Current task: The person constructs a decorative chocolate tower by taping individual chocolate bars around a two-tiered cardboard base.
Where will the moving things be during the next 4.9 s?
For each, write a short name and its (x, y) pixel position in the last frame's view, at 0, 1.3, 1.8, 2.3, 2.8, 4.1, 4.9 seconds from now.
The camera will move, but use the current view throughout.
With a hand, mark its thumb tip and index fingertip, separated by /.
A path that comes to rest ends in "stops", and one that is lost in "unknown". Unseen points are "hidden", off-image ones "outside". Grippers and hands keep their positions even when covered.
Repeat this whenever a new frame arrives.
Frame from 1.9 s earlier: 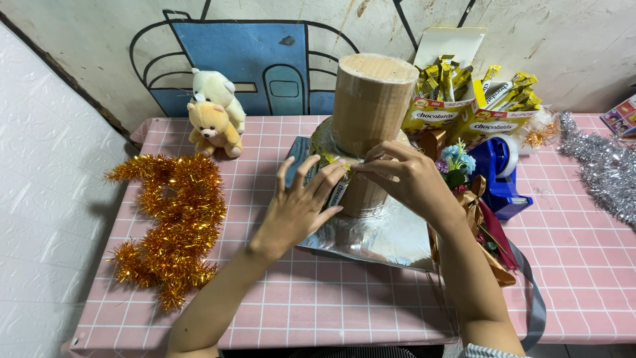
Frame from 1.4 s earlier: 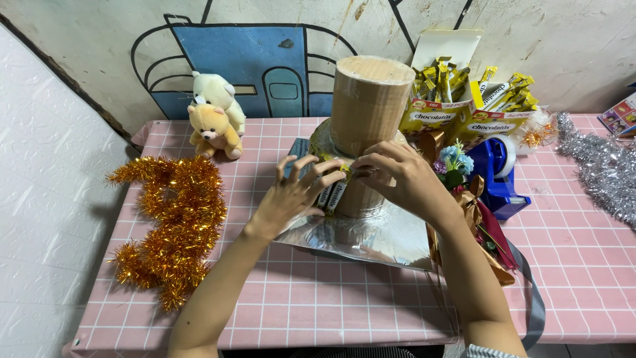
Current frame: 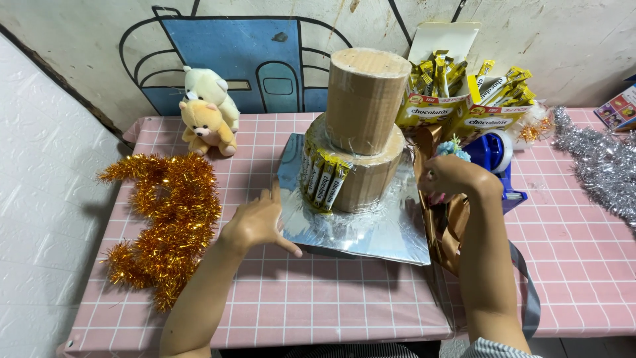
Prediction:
two-tiered cardboard tower on foil board: (355, 154) (340, 158) (327, 155) (333, 155) (337, 153) (345, 158) (330, 166)
left hand: (302, 255)/(276, 183) (272, 237)/(274, 220) (321, 263)/(330, 244) (291, 263)/(288, 205) (254, 203)/(253, 178) (261, 205)/(243, 224) (380, 286)/(375, 260)
right hand: (422, 188)/(419, 185) (364, 251)/(340, 228) (385, 217)/(368, 214) (410, 241)/(376, 193) (414, 232)/(390, 188) (435, 197)/(402, 168) (428, 193)/(384, 171)

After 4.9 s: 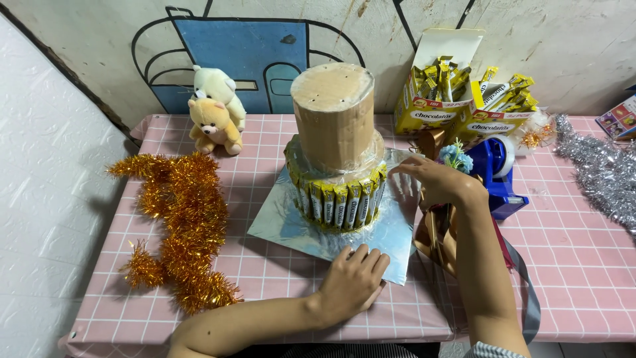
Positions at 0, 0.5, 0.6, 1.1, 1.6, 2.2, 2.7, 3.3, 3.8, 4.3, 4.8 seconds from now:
two-tiered cardboard tower on foil board: (337, 166) (332, 164) (333, 164) (329, 160) (326, 155) (317, 154) (341, 148) (348, 142) (344, 139) stops
gold tinsel garland: (187, 223) (187, 223) (187, 223) (187, 223) (187, 223) (187, 223) (187, 223) (187, 223) (187, 223) (187, 223) (164, 215)
left hand: (385, 287)/(380, 261) (374, 285)/(361, 262) (375, 286)/(361, 260) (337, 260)/(341, 259) (351, 286)/(349, 259) (325, 292)/(313, 268) (311, 235)/(314, 240) (311, 227)/(317, 230) (344, 288)/(306, 258) (296, 268)/(255, 278) (230, 218)/(226, 195)
right hand: (433, 196)/(390, 173) (414, 226)/(385, 176) (413, 227)/(385, 175) (389, 268)/(374, 193) (358, 271)/(365, 203) (383, 220)/(373, 208) (390, 230)/(369, 207) (364, 227)/(350, 212) (299, 269)/(306, 256) (254, 254)/(250, 243) (222, 251)/(205, 243)

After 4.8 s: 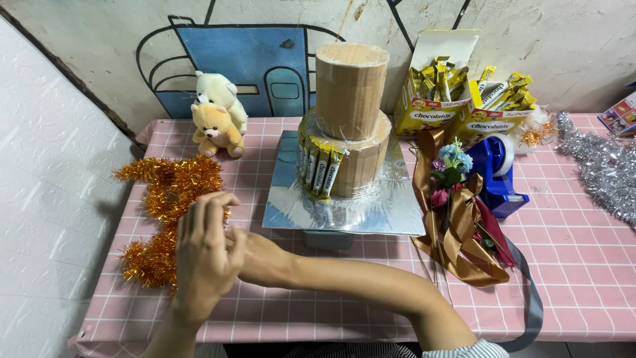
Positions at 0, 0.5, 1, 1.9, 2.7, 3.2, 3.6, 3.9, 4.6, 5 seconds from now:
yellow-wrapped Chocolatos bar: hidden hidden hidden hidden hidden hidden hidden (449, 90) (495, 84) (363, 187)
gold tinsel garland: (171, 224) (189, 226) stops
left hand: (236, 225)/(232, 203) (339, 245)/(317, 209) (353, 236)/(319, 198) (346, 237)/(324, 202) (338, 241)/(333, 223) (344, 243)/(342, 224) (347, 245)/(339, 219) (346, 244)/(340, 219) (343, 242)/(341, 219) (348, 254)/(333, 226)
right hand: (228, 258)/(211, 250) (329, 236)/(334, 200) (344, 234)/(336, 206) (341, 235)/(335, 207) (355, 245)/(352, 222) (440, 143)/(442, 147) (445, 106)/(430, 91) (456, 98)/(450, 76) (518, 78)/(536, 69) (373, 170)/(370, 156)

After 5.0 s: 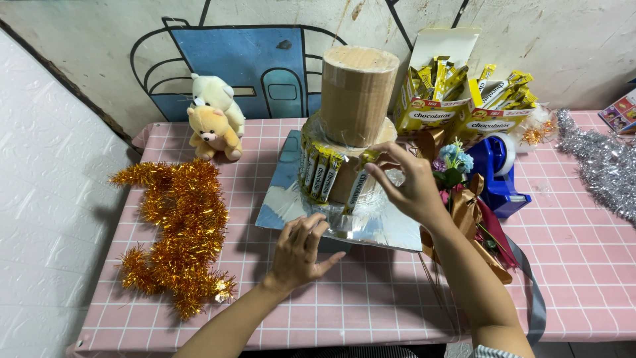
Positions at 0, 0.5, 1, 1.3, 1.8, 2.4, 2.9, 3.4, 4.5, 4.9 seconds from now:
yellow-wrapped Chocolatos bar: (358, 185) (345, 188) (346, 194) (338, 207) (342, 191) (340, 188) (338, 185) stops
left hand: (344, 253)/(328, 225) (345, 257)/(330, 220) (336, 243)/(322, 210) (321, 230)/(319, 222) (327, 226)/(326, 221) (344, 253)/(331, 220) (351, 254)/(328, 214) (353, 260)/(332, 206) (360, 267)/(335, 202) (361, 266)/(335, 201)
right hand: (367, 167)/(365, 154) (353, 169)/(350, 155) (355, 173)/(350, 165) (354, 182)/(349, 177) (356, 166)/(351, 171) (354, 161)/(352, 160) (350, 162)/(346, 157) (348, 163)/(347, 159) (519, 161)/(520, 161) (510, 187)/(521, 191)

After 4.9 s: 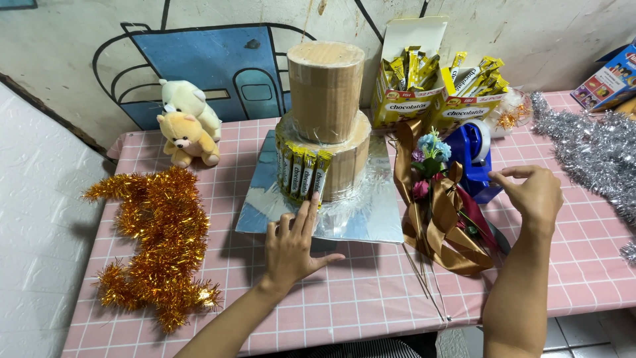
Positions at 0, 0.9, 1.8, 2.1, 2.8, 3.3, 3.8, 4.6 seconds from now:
piece of clear tape: (488, 169) (499, 170) (325, 147) (326, 148) (324, 150) hidden hidden hidden
right hand: (489, 171)/(500, 174) (500, 162)/(509, 165) (329, 148)/(328, 146) (329, 150)/(331, 146) (327, 152)/(330, 153) (342, 183)/(334, 182) (331, 222)/(327, 211) (493, 173)/(505, 178)

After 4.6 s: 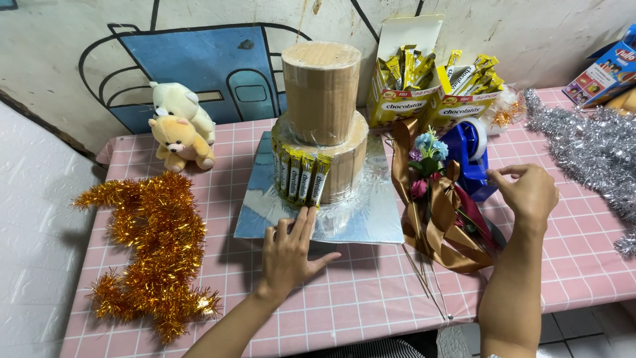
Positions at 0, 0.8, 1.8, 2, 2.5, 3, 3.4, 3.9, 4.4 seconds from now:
piece of clear tape: (485, 167) (506, 205) (309, 205) (310, 206) (310, 207) (310, 207) hidden hidden hidden
left hand: (341, 256)/(312, 207) (336, 251)/(310, 207) (334, 253)/(300, 223) (332, 254)/(302, 226) (336, 259)/(308, 225) (339, 262)/(308, 219) (338, 261)/(313, 213) stops
right hand: (487, 170)/(498, 174) (506, 204)/(517, 204) (314, 207)/(314, 206) (316, 209)/(316, 207) (315, 207)/(316, 208) (318, 206)/(322, 208) (330, 200)/(341, 201) (330, 171)/(316, 152) (340, 171)/(323, 145)

